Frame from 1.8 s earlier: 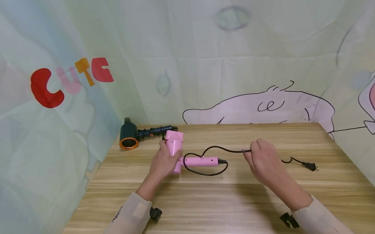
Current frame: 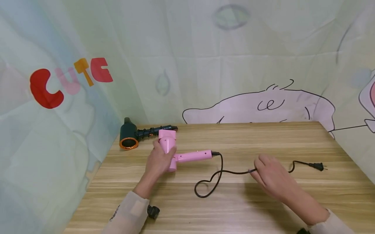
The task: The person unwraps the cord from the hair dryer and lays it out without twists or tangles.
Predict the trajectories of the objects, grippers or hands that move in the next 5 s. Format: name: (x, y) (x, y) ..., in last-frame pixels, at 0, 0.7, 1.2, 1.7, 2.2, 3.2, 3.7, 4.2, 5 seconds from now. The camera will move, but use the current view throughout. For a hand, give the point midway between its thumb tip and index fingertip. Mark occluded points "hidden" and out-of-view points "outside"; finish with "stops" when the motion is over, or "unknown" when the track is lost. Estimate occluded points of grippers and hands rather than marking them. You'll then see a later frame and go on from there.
pink hair dryer with black cord: (178, 157) (177, 157) (176, 157) (175, 157) (174, 159) (174, 159) (175, 160) (179, 158) (187, 154)
left hand: (160, 143) (158, 143) (157, 144) (156, 144) (156, 144) (163, 143) (166, 143) (171, 141) (177, 138)
right hand: (246, 171) (256, 183) (264, 191) (274, 188) (284, 181) (300, 172) (304, 171) (299, 175) (298, 172)

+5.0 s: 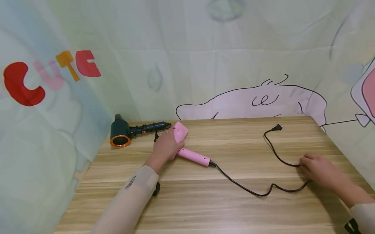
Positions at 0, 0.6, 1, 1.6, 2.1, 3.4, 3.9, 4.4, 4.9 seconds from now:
pink hair dryer with black cord: (181, 151) (186, 149) (188, 148) (195, 145) (200, 144) (206, 141) stops
left hand: (170, 135) (174, 134) (175, 133) (182, 131) (187, 130) (190, 127) stops
right hand: (292, 167) (306, 160) (313, 157) (306, 146) (298, 141) (288, 134) (280, 136) (265, 136) (270, 138)

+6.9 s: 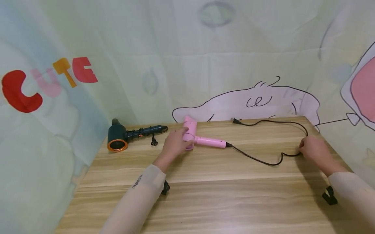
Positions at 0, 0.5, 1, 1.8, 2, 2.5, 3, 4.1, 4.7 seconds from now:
dark green hair dryer with orange ring and black cord: (129, 135) (129, 135) (129, 135) (129, 134) (130, 134) (130, 137) (131, 146) (136, 155) (141, 159)
left hand: (184, 133) (187, 132) (144, 127) (115, 124) (114, 123) (117, 127) (119, 135) (123, 144) (127, 148)
right hand: (292, 148) (293, 138) (284, 149) (241, 155) (235, 156) (233, 156) (229, 160) (227, 163) (223, 162)

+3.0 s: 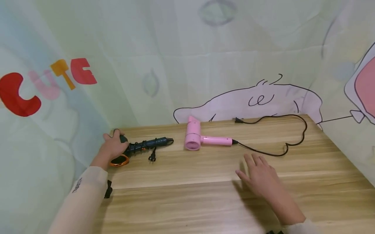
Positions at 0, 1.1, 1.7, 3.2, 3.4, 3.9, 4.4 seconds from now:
dark green hair dryer with orange ring and black cord: (132, 148) (138, 157) (142, 162) (179, 173) (185, 172) (196, 173) (198, 174)
left hand: (120, 137) (124, 146) (128, 150) (165, 156) (170, 157) (180, 156) (181, 155)

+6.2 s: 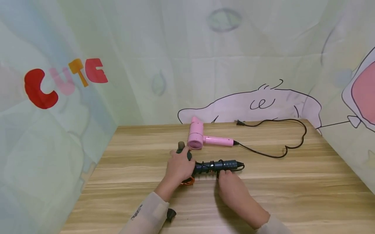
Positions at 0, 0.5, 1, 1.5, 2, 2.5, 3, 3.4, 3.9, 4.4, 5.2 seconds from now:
dark green hair dryer with orange ring and black cord: (199, 168) (196, 163) (194, 167) (193, 172) (192, 169) (189, 163) (187, 159) (188, 158) (188, 159) (188, 163) (188, 172)
left hand: (185, 151) (182, 150) (182, 152) (181, 155) (179, 152) (175, 147) (172, 144) (172, 142) (173, 142) (174, 145) (175, 152)
right hand: (216, 180) (218, 177) (219, 164) (229, 157) (233, 156) (229, 166) (226, 173) (228, 175) (231, 172) (236, 166) (236, 152)

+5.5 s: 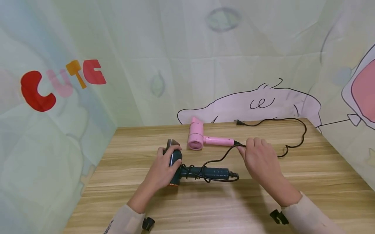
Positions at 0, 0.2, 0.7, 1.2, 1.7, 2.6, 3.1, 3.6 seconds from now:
dark green hair dryer with orange ring and black cord: (188, 172) (187, 170) (184, 165) (183, 162) (183, 161) (184, 164) (182, 167) (180, 172)
left hand: (175, 153) (173, 152) (170, 148) (168, 145) (168, 144) (169, 146) (168, 149) (167, 154)
right hand: (237, 151) (237, 152) (237, 161) (235, 170) (232, 175) (236, 166) (234, 161) (230, 155)

